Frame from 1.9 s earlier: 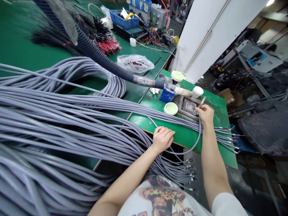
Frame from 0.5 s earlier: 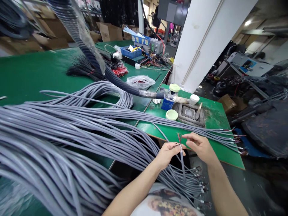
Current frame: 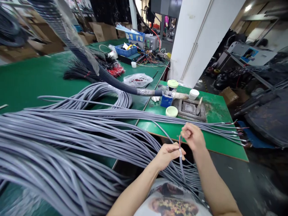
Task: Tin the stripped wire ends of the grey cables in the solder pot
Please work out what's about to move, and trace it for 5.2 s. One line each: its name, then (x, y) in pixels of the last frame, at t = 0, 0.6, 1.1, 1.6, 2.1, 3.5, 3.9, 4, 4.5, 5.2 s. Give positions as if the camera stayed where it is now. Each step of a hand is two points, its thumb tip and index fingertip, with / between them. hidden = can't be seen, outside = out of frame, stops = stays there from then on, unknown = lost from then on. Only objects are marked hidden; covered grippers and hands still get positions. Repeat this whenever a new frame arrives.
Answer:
grey cable with stripped wire ends: (181, 164) (184, 172) (182, 162) (180, 158) (179, 151) (197, 113) (209, 108) (212, 107) (205, 110) (216, 110)
left hand: (181, 151)/(184, 154) (184, 157)/(186, 161) (181, 150)/(183, 153) (178, 146)/(180, 149) (174, 136)/(177, 137) (183, 150)/(185, 144) (182, 148)/(185, 143) (182, 148)/(185, 144) (182, 148)/(186, 144) (184, 154)/(188, 153)
right hand: (186, 125)/(184, 132) (186, 128)/(189, 135) (184, 131)/(183, 138) (180, 137)/(179, 141) (183, 143)/(177, 139) (176, 101)/(176, 103) (190, 97)/(189, 98) (195, 96)/(195, 98) (197, 98)/(198, 100) (200, 100)/(199, 100)

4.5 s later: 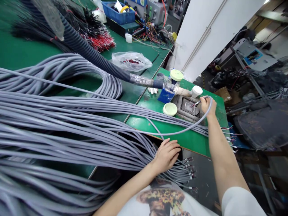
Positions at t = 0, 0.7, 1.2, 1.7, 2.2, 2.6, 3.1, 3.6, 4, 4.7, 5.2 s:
grey cable with stripped wire ends: (207, 113) (223, 119) (187, 164) (186, 173) (187, 173) (187, 173) hidden hidden hidden hidden hidden
grey cable with stripped wire ends: hidden hidden hidden hidden hidden hidden hidden (207, 140) (195, 156) (181, 169) (189, 170)
left hand: (177, 155)/(182, 151) (181, 168)/(185, 166) (179, 151)/(183, 153) (182, 156)/(183, 160) (183, 157)/(183, 158) (184, 159)/(185, 161) (189, 137)/(189, 132) (197, 141)/(195, 137) (193, 161)/(193, 155) (178, 155)/(176, 151) (183, 159)/(182, 157)
right hand: (201, 98)/(201, 100) (208, 103)/(205, 102) (189, 171)/(186, 169) (190, 178)/(186, 176) (185, 174)/(181, 169) (183, 174)/(180, 170) (207, 188)/(206, 193) (227, 150)/(218, 140) (200, 174)/(193, 165) (181, 174)/(177, 179) (186, 170)/(179, 168)

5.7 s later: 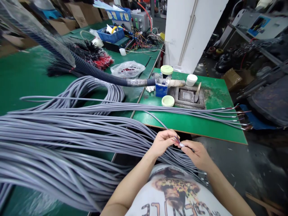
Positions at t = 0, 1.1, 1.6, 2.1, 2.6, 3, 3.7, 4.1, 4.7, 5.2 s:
grey cable with stripped wire ends: (185, 148) (189, 152) (186, 149) (189, 134) (189, 132) (193, 130) (203, 117) stops
left hand: (177, 140)/(177, 139) (180, 143)/(180, 145) (180, 141)/(180, 141) (179, 128)/(179, 127) (171, 116)/(171, 116) (171, 122)/(174, 121) stops
right hand: (182, 148)/(177, 149) (186, 154)/(180, 153) (182, 150)/(180, 145) (183, 128)/(181, 129) (172, 104)/(173, 108) (170, 98)/(171, 100) (191, 91)/(192, 93) stops

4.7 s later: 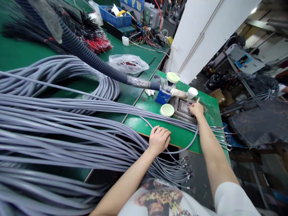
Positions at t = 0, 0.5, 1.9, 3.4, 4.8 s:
grey cable with stripped wire ends: (196, 134) (196, 134) (188, 167) (187, 156) (196, 124)
left hand: (169, 135)/(172, 133) (169, 135)/(172, 133) (177, 136)/(177, 133) (181, 146)/(182, 148) (161, 133)/(163, 131)
right hand: (190, 107)/(190, 107) (190, 107)/(190, 107) (178, 135)/(177, 140) (185, 145)/(183, 146) (179, 104)/(176, 102)

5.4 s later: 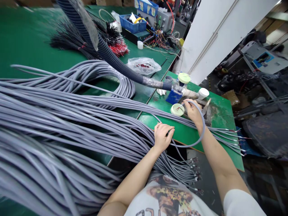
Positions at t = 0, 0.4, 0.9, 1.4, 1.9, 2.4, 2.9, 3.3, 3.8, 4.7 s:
grey cable with stripped wire ends: (203, 122) (217, 117) (211, 119) (222, 122) (199, 169) (199, 167) (187, 163) (187, 163) (199, 160) (206, 137)
left hand: (173, 130)/(175, 129) (173, 130)/(175, 129) (174, 130)/(175, 129) (174, 130)/(175, 129) (192, 147)/(193, 152) (196, 156)/(195, 161) (183, 147)/(179, 146) (179, 143)/(176, 144) (181, 139)/(179, 140) (181, 137)/(182, 137)
right hand: (185, 102)/(183, 102) (209, 100)/(205, 100) (209, 102)/(206, 103) (213, 105)/(209, 104) (198, 165)/(195, 160) (197, 164)/(194, 163) (183, 156)/(179, 160) (181, 151)/(177, 150) (191, 132)/(193, 135) (199, 110)/(200, 112)

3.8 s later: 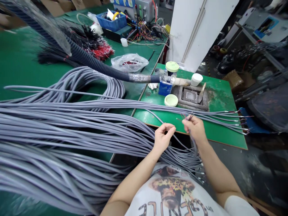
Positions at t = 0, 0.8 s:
grey cable with stripped wire ends: (194, 144) (205, 122)
right hand: (183, 119)/(186, 121) (194, 97)/(195, 99)

